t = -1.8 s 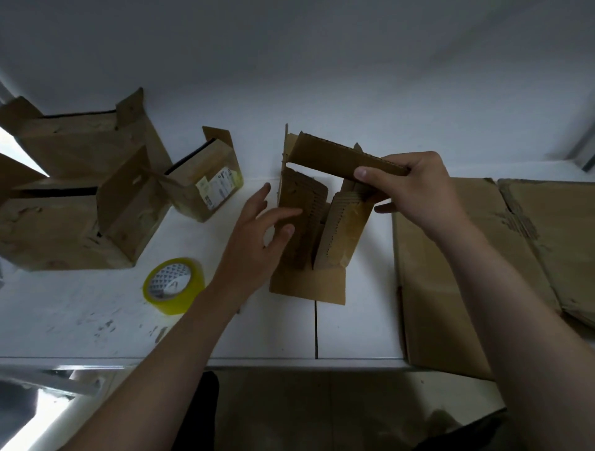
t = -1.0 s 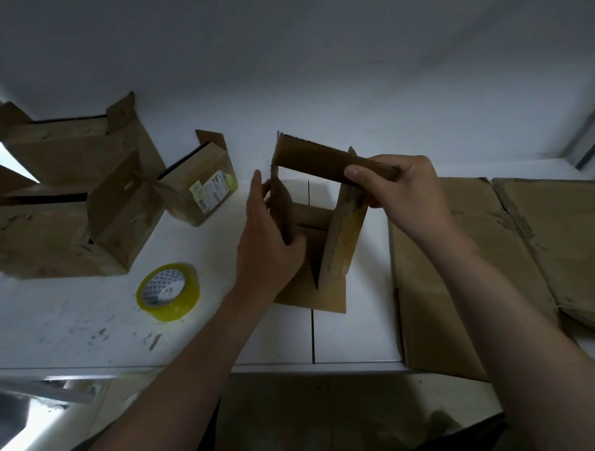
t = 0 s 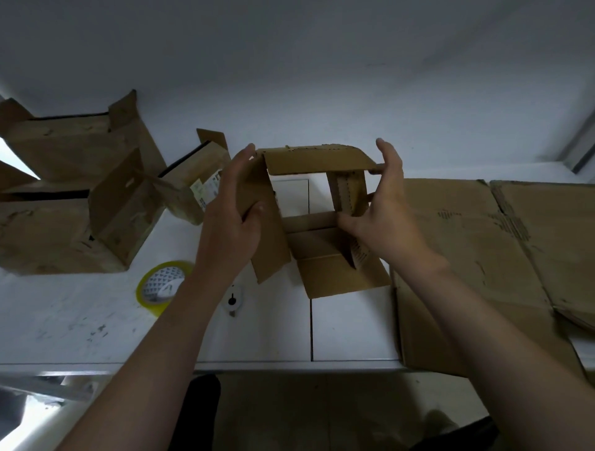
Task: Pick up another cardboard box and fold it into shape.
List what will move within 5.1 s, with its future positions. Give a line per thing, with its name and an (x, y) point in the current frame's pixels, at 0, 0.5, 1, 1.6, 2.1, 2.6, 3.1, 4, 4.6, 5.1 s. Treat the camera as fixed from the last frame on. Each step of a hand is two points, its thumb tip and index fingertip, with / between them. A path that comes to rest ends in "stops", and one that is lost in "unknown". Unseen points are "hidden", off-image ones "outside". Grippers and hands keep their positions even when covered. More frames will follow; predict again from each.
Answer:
small worn cardboard box: (311, 209) (308, 204) (302, 207) (311, 200) (295, 205) (290, 197) (313, 186) (305, 210) (319, 270) (302, 273)
left hand: (260, 204)/(249, 147) (242, 198)/(261, 168) (230, 196)/(250, 169) (257, 204)/(274, 175) (258, 213)/(267, 168) (268, 200)/(271, 189) (286, 206)/(290, 190) (252, 213)/(252, 193) (279, 239)/(276, 221) (189, 288)/(179, 288)
right hand: (335, 217)/(375, 141) (392, 183)/(406, 154) (368, 281)/(368, 179) (360, 220)/(384, 168) (335, 204)/(333, 205) (313, 213)/(317, 189) (286, 246)/(337, 187) (319, 268)/(303, 208) (343, 284)/(313, 244) (328, 290)/(293, 254)

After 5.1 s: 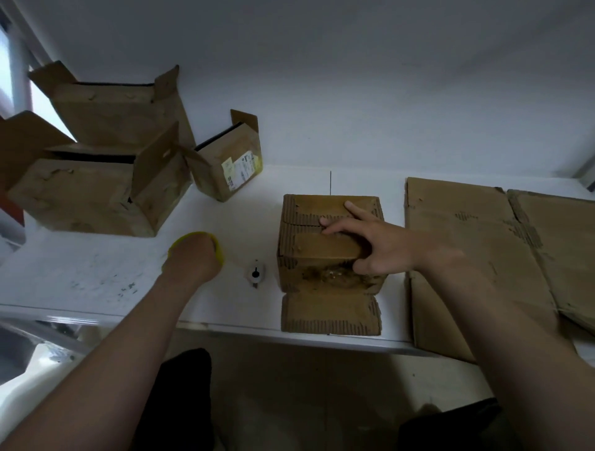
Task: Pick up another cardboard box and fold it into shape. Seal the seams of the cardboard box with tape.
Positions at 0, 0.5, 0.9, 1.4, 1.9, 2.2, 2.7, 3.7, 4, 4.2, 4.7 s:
small worn cardboard box: (330, 251) (312, 253) stops
yellow tape roll: (197, 254) (234, 182) (314, 198) (330, 187) (326, 177) (324, 175) (325, 192) (336, 200) (316, 208) stops
left hand: (216, 257)/(206, 257) (239, 188)/(243, 183) (301, 224)/(316, 209) (281, 198)/(289, 198) (294, 183)/(299, 199) (291, 185)/(300, 192) (278, 196)/(283, 202) (255, 191)/(255, 195) (240, 202)/(241, 208) (231, 200)/(230, 207) (244, 213)/(242, 221)
right hand: (352, 269)/(322, 234) (313, 252)/(302, 226) (331, 192)/(335, 183) (346, 201)/(349, 178) (341, 198)/(339, 166) (334, 198)/(348, 153) (350, 195)/(347, 157) (364, 200)/(345, 163) (344, 215)/(328, 177) (345, 211)/(321, 172) (341, 201)/(323, 167)

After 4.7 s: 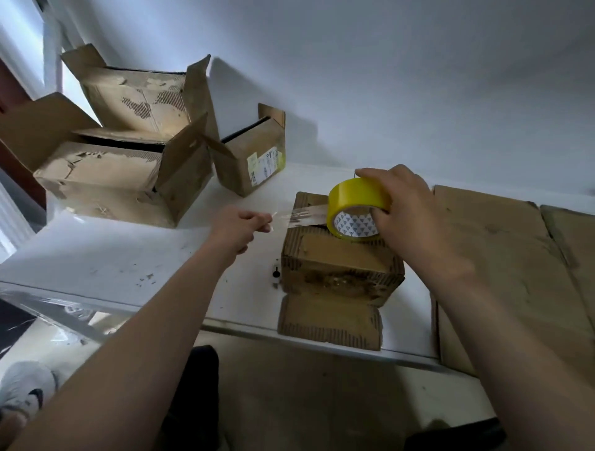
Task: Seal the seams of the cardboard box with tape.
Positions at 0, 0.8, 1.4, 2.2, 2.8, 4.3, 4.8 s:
small worn cardboard box: (339, 259) (348, 261) (353, 264) (349, 263) (339, 259) (344, 257) (340, 252)
yellow tape roll: (358, 210) (361, 213) (361, 214) (390, 217) (392, 223) (425, 256) (431, 263)
left hand: (270, 210)/(268, 219) (289, 232)/(281, 243) (336, 254)/(304, 214) (338, 251)/(306, 211) (329, 243)/(302, 203) (348, 246)/(318, 210) (411, 278)/(385, 236)
right hand: (377, 206)/(361, 169) (381, 208)/(362, 173) (377, 219)/(376, 184) (406, 222)/(398, 187) (405, 231)/(400, 183) (429, 259)/(418, 220) (428, 262)/(417, 226)

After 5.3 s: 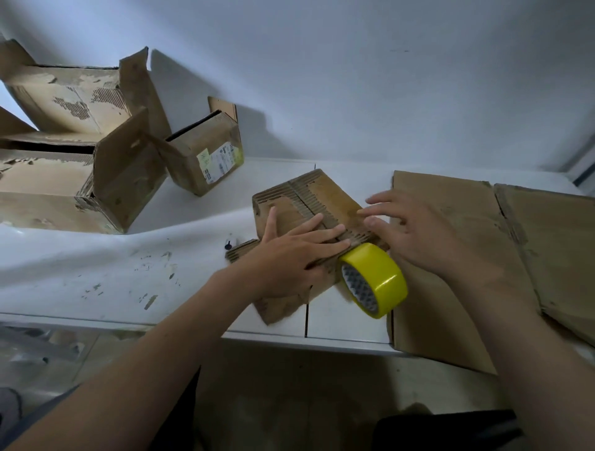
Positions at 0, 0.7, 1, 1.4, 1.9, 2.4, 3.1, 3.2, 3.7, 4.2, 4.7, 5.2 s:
small worn cardboard box: (302, 232) (305, 228) (300, 229) (300, 230) (301, 230) (302, 228) (302, 221) (301, 218) (301, 218) (304, 224) stops
yellow tape roll: (373, 280) (373, 280) (297, 292) (297, 299) (291, 327) (294, 317) (297, 303) (297, 303) (297, 303) (297, 303) (297, 303) (302, 320)
small white oval cutter: (230, 245) (230, 245) (230, 245) (230, 245) (230, 245) (230, 245) (230, 245) (230, 245) (245, 195) (240, 168) (318, 251) (317, 270)
left hand: (329, 259)/(356, 238) (264, 244)/(273, 244) (301, 266)/(285, 260) (306, 267)/(289, 261) (302, 287)/(299, 281) (301, 280)/(297, 277) (235, 219)/(229, 215) (239, 211)/(234, 204) (250, 195)/(244, 204) (264, 169)/(251, 165) (287, 245)/(275, 248) (304, 282)/(297, 276)
right hand: (365, 219)/(358, 219) (303, 242)/(297, 234) (297, 242)/(295, 239) (290, 249)/(296, 237) (291, 258)/(300, 230) (296, 262)/(300, 229) (293, 229)/(302, 223) (296, 221)/(302, 223) (296, 212)/(305, 222) (299, 210)/(301, 185) (313, 241)/(318, 238) (314, 269)/(316, 260)

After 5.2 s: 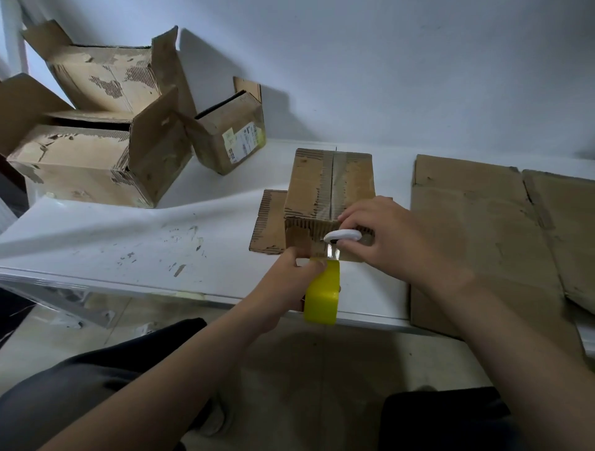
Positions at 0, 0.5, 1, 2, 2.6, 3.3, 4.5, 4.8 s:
small worn cardboard box: (328, 201) (329, 199) (328, 201) (331, 203) (325, 199) (323, 194) (335, 185) (335, 185)
yellow tape roll: (323, 291) (328, 295) (323, 296) (314, 292) (297, 290) (294, 262) (333, 227) (333, 229)
small white oval cutter: (343, 236) (331, 244) (358, 255) (434, 254) (440, 254) stops
left hand: (325, 256)/(318, 251) (328, 261)/(324, 257) (326, 260)/(323, 257) (331, 262)/(325, 251) (313, 261)/(308, 250) (301, 229)/(302, 221) (310, 207)/(311, 207) (305, 209)/(307, 214)
right hand: (335, 243)/(338, 235) (324, 246)/(330, 237) (352, 264)/(367, 265) (428, 249)/(441, 236) (316, 216)/(318, 200) (314, 207)/(320, 179) (312, 251)/(327, 197) (312, 253)/(326, 200)

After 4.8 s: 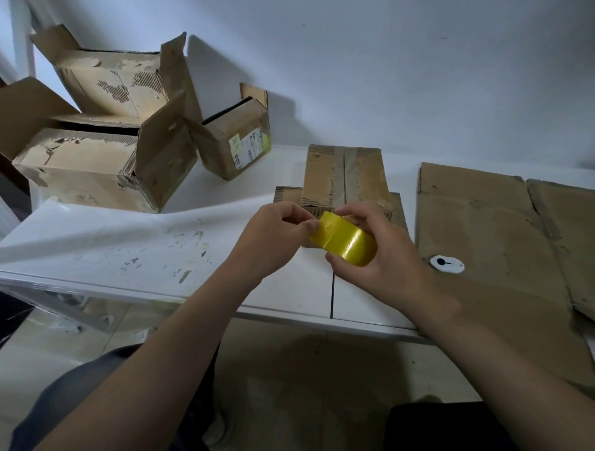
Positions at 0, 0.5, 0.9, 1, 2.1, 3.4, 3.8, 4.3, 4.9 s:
small worn cardboard box: (343, 192) (343, 192) (343, 192) (343, 192) (343, 192) (318, 207) (315, 204) (321, 207) (321, 205)
yellow tape roll: (345, 239) (339, 237) (351, 243) (357, 242) (418, 208) (382, 233) (393, 222) hidden hidden
left hand: (315, 217)/(317, 222) (310, 214)/(310, 220) (328, 218)/(312, 206) (331, 222)/(331, 220) (290, 191)/(296, 202) (330, 230)/(332, 208) (341, 238)/(336, 208) (320, 218)/(297, 185) (278, 215)/(272, 215)
right hand: (323, 263)/(337, 209) (320, 257)/(335, 206) (329, 267)/(343, 213) (333, 270)/(346, 215) (403, 227)/(396, 209) (370, 250)/(354, 224) (342, 235)/(335, 206) (339, 230)/(338, 219) (345, 236)/(344, 221)

